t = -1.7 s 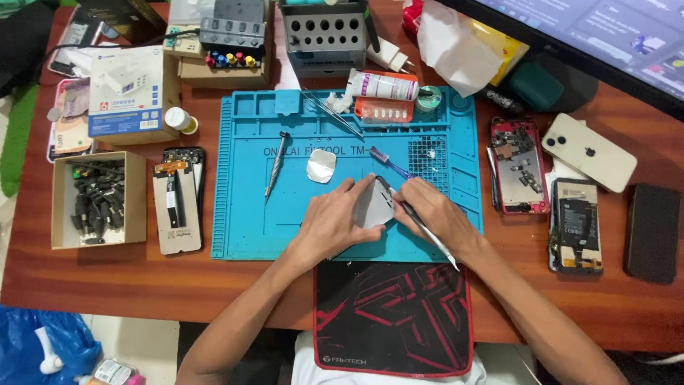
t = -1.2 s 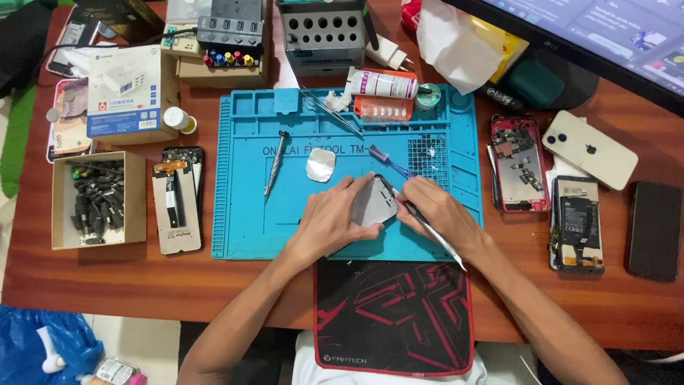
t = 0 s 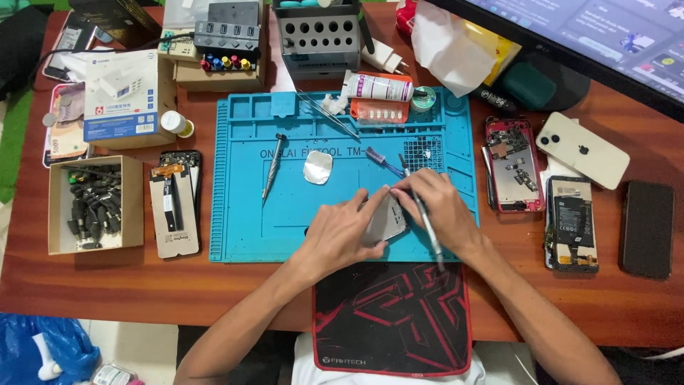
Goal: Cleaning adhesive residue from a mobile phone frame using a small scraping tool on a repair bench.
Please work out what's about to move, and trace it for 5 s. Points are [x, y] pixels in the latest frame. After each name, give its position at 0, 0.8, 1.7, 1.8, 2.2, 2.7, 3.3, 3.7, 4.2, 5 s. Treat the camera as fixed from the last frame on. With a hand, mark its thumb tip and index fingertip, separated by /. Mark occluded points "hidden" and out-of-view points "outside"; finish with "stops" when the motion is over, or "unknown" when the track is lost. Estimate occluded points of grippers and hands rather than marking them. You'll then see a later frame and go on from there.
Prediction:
black phone frame with gray plate: [361, 222] [365, 226] [355, 177] [349, 187] [327, 183] [333, 194] [333, 196] [332, 194] [326, 182] [336, 191]
silver metal scraping knife: [423, 214] [425, 218] [454, 207] [434, 208] [422, 227] [420, 227] [412, 238] [410, 236] [415, 232] [418, 228]
left hand: [380, 246]/[386, 189] [383, 252]/[390, 191] [380, 196]/[357, 158] [371, 187]/[360, 150] [355, 172]/[335, 164] [365, 175]/[357, 195] [361, 174]/[355, 200] [362, 186]/[351, 189] [361, 173]/[343, 167] [363, 190]/[357, 182]
right hand: [397, 192]/[397, 191] [404, 187]/[409, 190] [405, 185]/[427, 185] [404, 191]/[413, 197] [391, 207]/[393, 202] [395, 203]/[396, 205] [388, 215]/[387, 215] [386, 215]/[387, 219] [386, 204]/[386, 205] [391, 204]/[390, 199]

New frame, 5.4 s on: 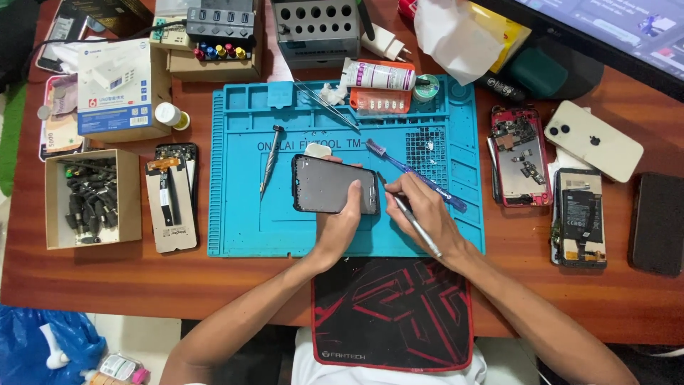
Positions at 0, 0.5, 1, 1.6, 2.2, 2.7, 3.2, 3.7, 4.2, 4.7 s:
silver metal scraping knife: [414, 219] [412, 228] [412, 228] [410, 226] [413, 228] [417, 225] [416, 235] [408, 225] [422, 237] [410, 234]
left hand: [362, 184]/[353, 174] [364, 182]/[352, 171] [365, 187]/[352, 174] [364, 182]/[351, 171] [365, 182]/[353, 169] [358, 185]/[346, 173] [357, 180]/[346, 169] [358, 181]/[346, 170] [355, 167]/[340, 153] [357, 180]/[341, 168]
right hand: [388, 196]/[389, 194] [387, 200]/[389, 200] [386, 199]/[388, 198] [387, 198]/[387, 196] [386, 201]/[389, 200] [385, 197]/[387, 197] [385, 210]/[388, 207] [382, 197]/[383, 198] [391, 210]/[394, 210] [384, 207]/[383, 207]

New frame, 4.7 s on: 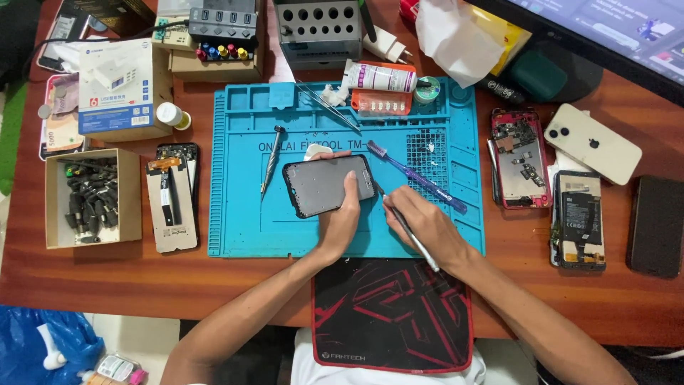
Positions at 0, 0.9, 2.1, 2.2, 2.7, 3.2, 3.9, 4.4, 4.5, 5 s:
silver metal scraping knife: [411, 234] [407, 237] [413, 247] [410, 239] [407, 237] [412, 233] [413, 227] [414, 228] [415, 225] [430, 216]
right hand: [385, 208]/[384, 208] [381, 207]/[380, 207] [388, 218]/[393, 220] [385, 206]/[387, 208] [383, 206]/[386, 208] [384, 205]/[387, 205] [385, 200]/[384, 198] [384, 200]/[385, 198] [385, 200]/[386, 199] [394, 192]/[395, 186]

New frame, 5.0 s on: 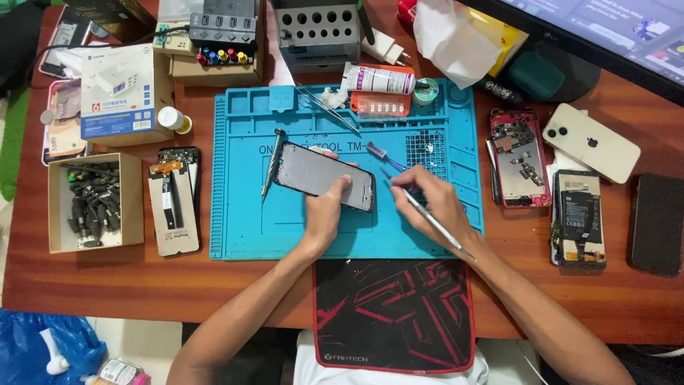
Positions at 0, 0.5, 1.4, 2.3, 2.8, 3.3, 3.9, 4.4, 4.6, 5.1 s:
black phone frame with gray plate: [325, 178] [334, 184] [335, 189] [335, 189] [338, 197] [341, 200] [338, 198] [337, 195] stops
silver metal scraping knife: [429, 216] [425, 225] [415, 230] [422, 238] [418, 234] [420, 237] [417, 239] [425, 227] [426, 225] [422, 229]
left hand: [356, 176]/[342, 172] [367, 181]/[351, 165] [361, 186]/[355, 168] [357, 185]/[355, 169] [373, 191]/[363, 172] [376, 187]/[364, 175] [378, 215]/[373, 204] [371, 201]/[362, 194] [371, 183]/[367, 192] [371, 189]/[365, 175]
right hand: [394, 192]/[394, 186] [389, 199]/[391, 197] [389, 208]/[390, 202] [389, 207]/[391, 206] [389, 204]/[391, 202] [389, 203]/[393, 203] [387, 204]/[392, 208] [395, 200]/[396, 198] stops

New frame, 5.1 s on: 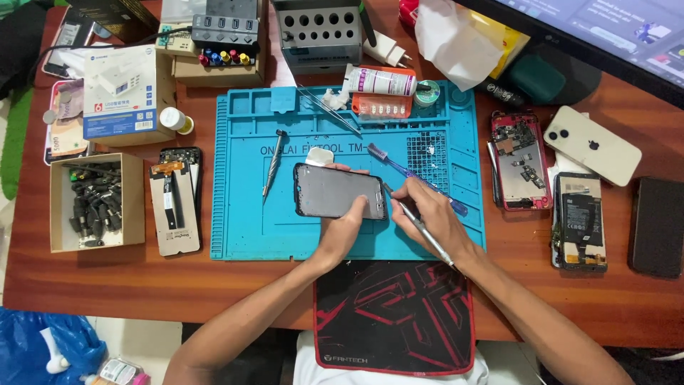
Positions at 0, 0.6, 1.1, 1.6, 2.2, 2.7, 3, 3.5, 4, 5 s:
black phone frame with gray plate: [340, 192] [332, 180] [338, 190] [336, 188] [333, 183] [347, 181] [343, 172] [336, 171] stops
silver metal scraping knife: [423, 230] [426, 231] [422, 231] [420, 236] [436, 214] [431, 227] [418, 216] [426, 223] [415, 246] [411, 250]
left hand: [372, 189]/[366, 175] [366, 181]/[357, 181] [367, 198]/[364, 177] [362, 202]/[351, 175] [383, 179]/[355, 165] [382, 190]/[365, 163] [364, 194]/[346, 165] [350, 190]/[333, 155] [355, 186]/[296, 155] [353, 184]/[296, 155]
right hand: [395, 202]/[396, 198] [389, 204]/[392, 203] [393, 203]/[394, 203] [389, 202]/[390, 202] [407, 181]/[403, 178] [402, 186]/[402, 189] [398, 192]/[403, 192] [403, 189]/[408, 194] [387, 221]/[386, 214] [384, 222]/[388, 225]

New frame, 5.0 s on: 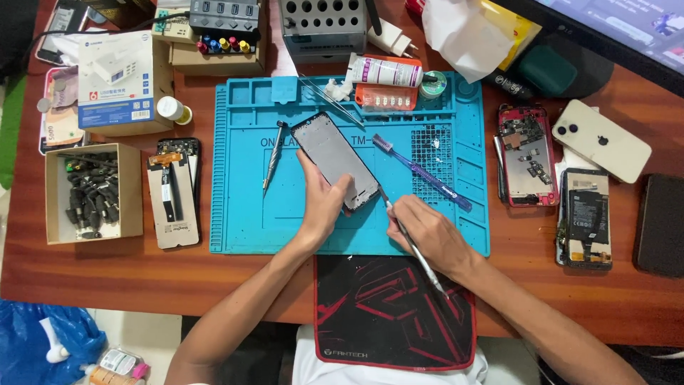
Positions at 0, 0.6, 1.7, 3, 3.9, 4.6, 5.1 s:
silver metal scraping knife: [415, 246] [418, 244] [416, 245] [419, 244] [430, 233] [421, 236] [423, 238]
left hand: [356, 178]/[298, 148] [353, 178]/[296, 150] [363, 182]/[296, 146] [364, 181]/[301, 147] [364, 181]/[312, 138] [360, 181]/[330, 134] [359, 183]/[322, 138]
right hand: [388, 218]/[392, 221] [392, 216]/[392, 214] [390, 216]/[397, 221] [392, 217]/[401, 224] [398, 207]/[398, 201] [392, 208]/[393, 209] [392, 210]/[395, 213]

